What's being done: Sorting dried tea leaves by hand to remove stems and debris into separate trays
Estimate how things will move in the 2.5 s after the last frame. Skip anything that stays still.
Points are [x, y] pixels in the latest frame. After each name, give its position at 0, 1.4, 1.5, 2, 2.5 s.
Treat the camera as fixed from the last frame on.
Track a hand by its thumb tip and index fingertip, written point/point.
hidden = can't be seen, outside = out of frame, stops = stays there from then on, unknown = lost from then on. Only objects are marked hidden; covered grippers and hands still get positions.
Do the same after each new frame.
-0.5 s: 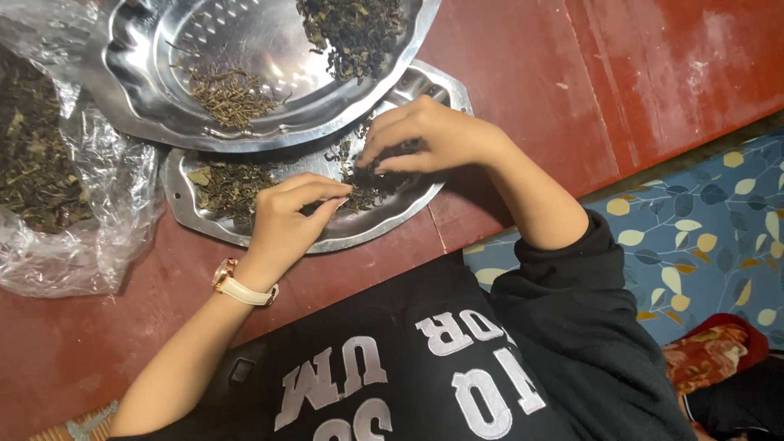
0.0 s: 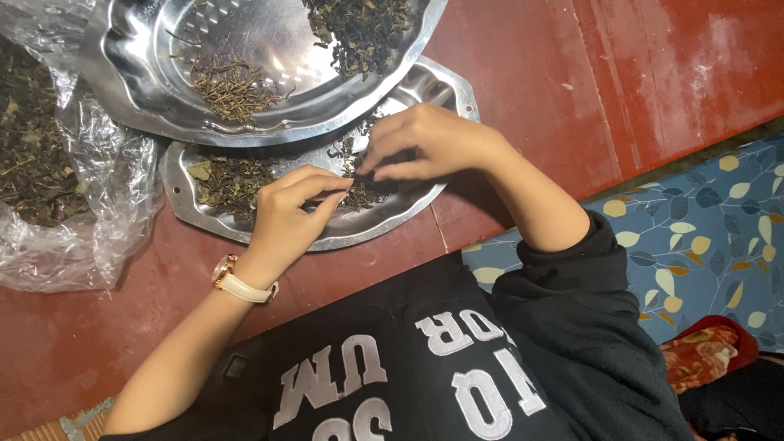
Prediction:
pinch of dark dried tea leaves: [366, 176] [378, 119] [385, 61] hidden hidden
right hand: [371, 182]/[363, 176] [383, 111]/[375, 112] [390, 71]/[389, 50] [366, 142]/[362, 140] [353, 201]/[342, 188]

